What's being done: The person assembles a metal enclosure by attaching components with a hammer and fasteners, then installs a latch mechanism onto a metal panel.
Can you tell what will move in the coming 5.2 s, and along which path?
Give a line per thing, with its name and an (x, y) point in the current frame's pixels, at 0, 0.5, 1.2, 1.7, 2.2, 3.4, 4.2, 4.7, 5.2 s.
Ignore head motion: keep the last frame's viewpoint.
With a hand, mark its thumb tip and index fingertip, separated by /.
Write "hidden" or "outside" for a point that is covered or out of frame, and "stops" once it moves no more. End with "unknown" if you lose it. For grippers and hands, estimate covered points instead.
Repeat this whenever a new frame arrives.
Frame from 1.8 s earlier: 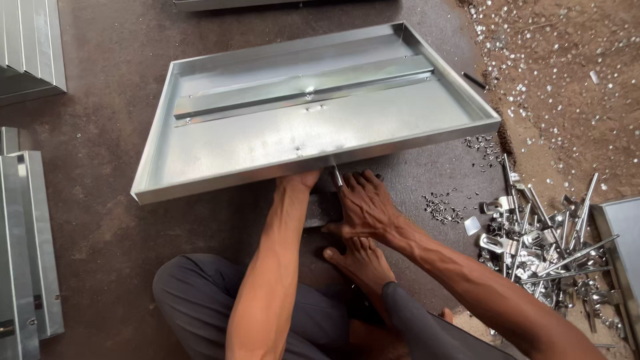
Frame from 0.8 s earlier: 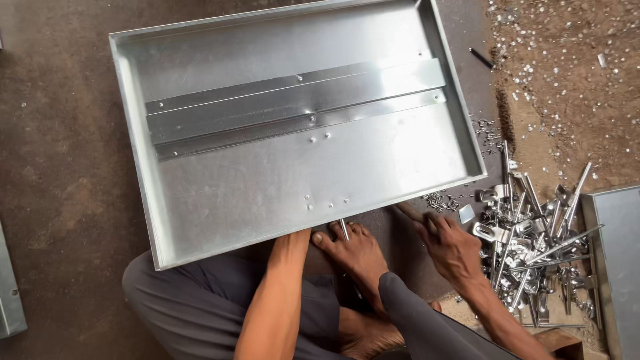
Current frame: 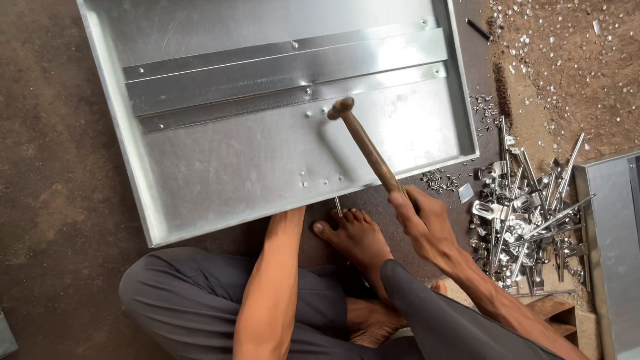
steel tray panel with central rib: hidden hidden hidden (317, 95) (338, 90) (336, 93) (336, 92) (330, 71) (375, 60)
wooden-handled hammer: (368, 150) (380, 128) (379, 144) (435, 109) (471, 107) (387, 117) (439, 206) (398, 214) (398, 172)
right hand: (400, 203)/(396, 211) (396, 186)/(405, 204) (409, 196)/(408, 206) (423, 177)/(442, 168) (439, 162)/(457, 159) (407, 177)/(403, 198) (399, 187)/(403, 208) (406, 259)/(406, 241) (535, 19)/outside

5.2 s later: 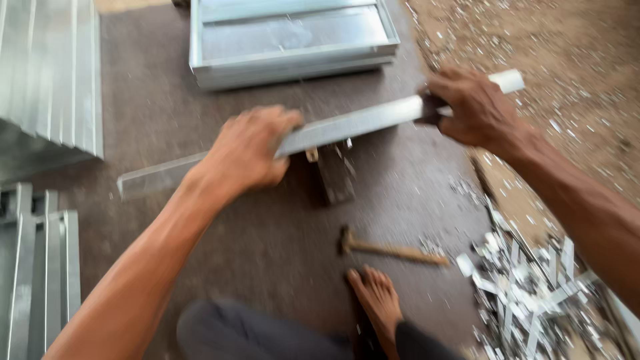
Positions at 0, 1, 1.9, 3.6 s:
steel tray panel with central rib: (325, 132) outside outside (270, 3)
right hand: (422, 110)/(419, 91) outside (396, 19)/(406, 16) (404, 113)/(395, 105)

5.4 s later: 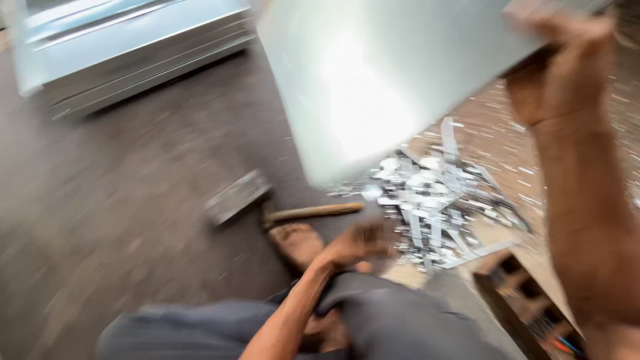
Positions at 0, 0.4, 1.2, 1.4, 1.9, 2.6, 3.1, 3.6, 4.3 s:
wooden-handled hammer: (310, 212) (310, 212) (324, 229) (324, 230) (379, 237) stops
flat-faced steel door panel: hidden (276, 124) (253, 146) (239, 151) (259, 165) (251, 182) stops
left hand: (382, 249)/(389, 233) (180, 188)/(198, 183) (208, 213)/(214, 215) (202, 216)/(208, 219) (229, 241)/(223, 235) (242, 246)/(246, 254) (388, 232)/(388, 227) (373, 223)/(375, 217) (381, 221)/(382, 225)

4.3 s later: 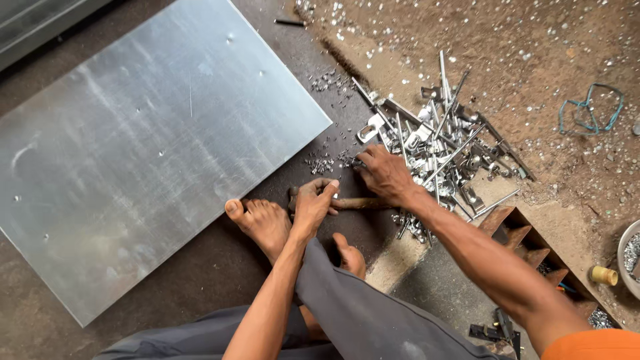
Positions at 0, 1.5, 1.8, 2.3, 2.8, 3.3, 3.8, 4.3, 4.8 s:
steel latch bolt with hasp: hidden (216, 158) (206, 175) (228, 247) (213, 274) (214, 247) (161, 194) (172, 211) (170, 211)
small steel guide bracket: hidden (132, 221) (131, 219) (228, 270) (211, 298) (204, 274) (161, 171) (145, 191) (139, 194)
small steel guide bracket: hidden (162, 208) (162, 206) (161, 201) (176, 213) (205, 215) (148, 215) (184, 230) (181, 221)
small steel latch staple: hidden (113, 205) (113, 205) (113, 205) (113, 205) (128, 206) (171, 223) hidden hidden
left hand: (334, 181)/(337, 183) (155, 220)/(149, 210) (156, 219)/(150, 207) (160, 208)/(159, 192) (166, 218)/(168, 208) (172, 224)/(167, 204) (183, 229)/(185, 214) (183, 238)/(173, 228) (182, 231)/(173, 224)
right hand: (353, 175)/(357, 157) (233, 179)/(231, 182) (224, 196)/(226, 205) (248, 227)/(258, 238) (231, 263)/(249, 271) (237, 242)/(248, 251) (192, 203)/(188, 201) (205, 209)/(197, 195) (212, 202)/(183, 202)

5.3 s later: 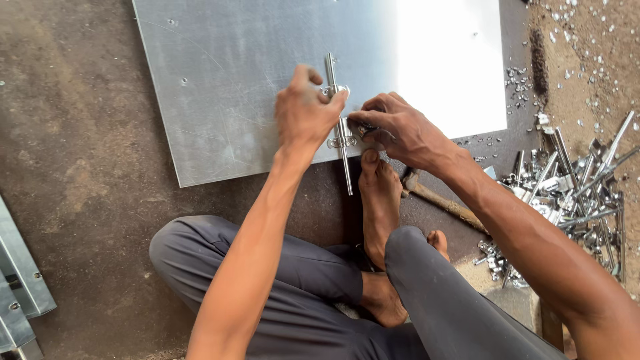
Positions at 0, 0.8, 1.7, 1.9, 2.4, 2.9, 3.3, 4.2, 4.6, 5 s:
steel latch bolt with hasp: (340, 125) (351, 127) (342, 135) (338, 133) (334, 135) stops
small steel guide bracket: (335, 92) (343, 71) (332, 78) (331, 76) (324, 77) stops
small steel guide bracket: (342, 142) (353, 144) (343, 150) (339, 150) (329, 151) stops
black marker pen: hidden hidden (513, 39) (397, 126) (348, 154) (345, 154) (319, 156) (331, 74) (330, 73) (310, 80)
left hand: (336, 94)/(320, 82) (329, 153)/(321, 141) (348, 138)/(320, 57) (342, 142)/(323, 60) (338, 138)/(320, 64) (337, 138)/(320, 66) (335, 139)/(317, 67) (336, 139)/(319, 67) (336, 138)/(320, 67) (335, 137)/(314, 64)
right hand: (371, 141)/(349, 119) (507, 123)/(499, 127) (514, 21)/(513, 13) (395, 132)/(392, 120) (352, 158)/(350, 145) (347, 158)/(345, 146) (331, 164)/(325, 150) (338, 73)/(336, 70) (335, 76)/(333, 73) (318, 83)/(315, 76)

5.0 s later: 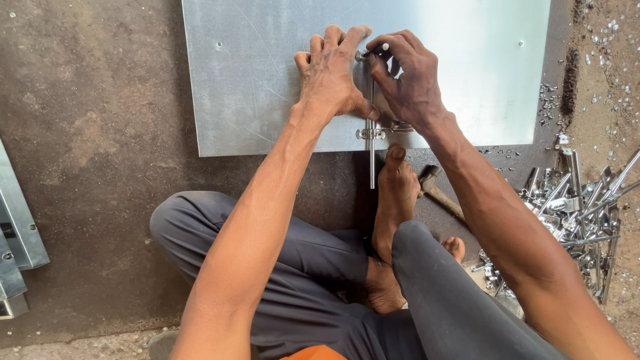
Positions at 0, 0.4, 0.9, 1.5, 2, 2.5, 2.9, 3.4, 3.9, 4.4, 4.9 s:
flat-faced steel door panel: (368, 48) (368, 48) (368, 48) (368, 48) (368, 48) (368, 48) (368, 48) (368, 48) (368, 48) (368, 48) outside
steel latch bolt with hasp: (372, 117) (371, 116) (377, 112) (381, 102) (373, 105) (370, 104) (370, 104) (370, 104) (351, 171) (352, 185) (352, 185)
small steel guide bracket: (366, 56) (366, 56) (366, 56) (366, 56) (366, 56) (366, 56) (366, 56) (366, 56) (404, 152) (401, 172) (401, 172)
black marker pen: (377, 50) (423, 45) (445, 118) (446, 129) (446, 128) (420, 124) (429, 116) (467, 137) (445, 134) (478, 153) (478, 108)
left hand: (374, 117)/(369, 32) (375, 120)/(368, 33) (382, 109)/(375, 76) (386, 122)/(391, 99) (400, 128)/(404, 103) (396, 126)/(397, 108) (395, 127)/(396, 108) (393, 125)/(389, 74) (351, 165)/(384, 141) (346, 166)/(337, 141) (265, 57)/(292, 73)
right hand: (373, 55)/(372, 46) (411, 55)/(410, 50) (439, 116)/(424, 119) (439, 130)/(440, 124) (437, 129)/(439, 122) (409, 129)/(413, 117) (417, 120)/(421, 110) (444, 140)/(446, 125) (426, 132)/(439, 114) (470, 139)/(471, 137) (588, 87)/(571, 98)

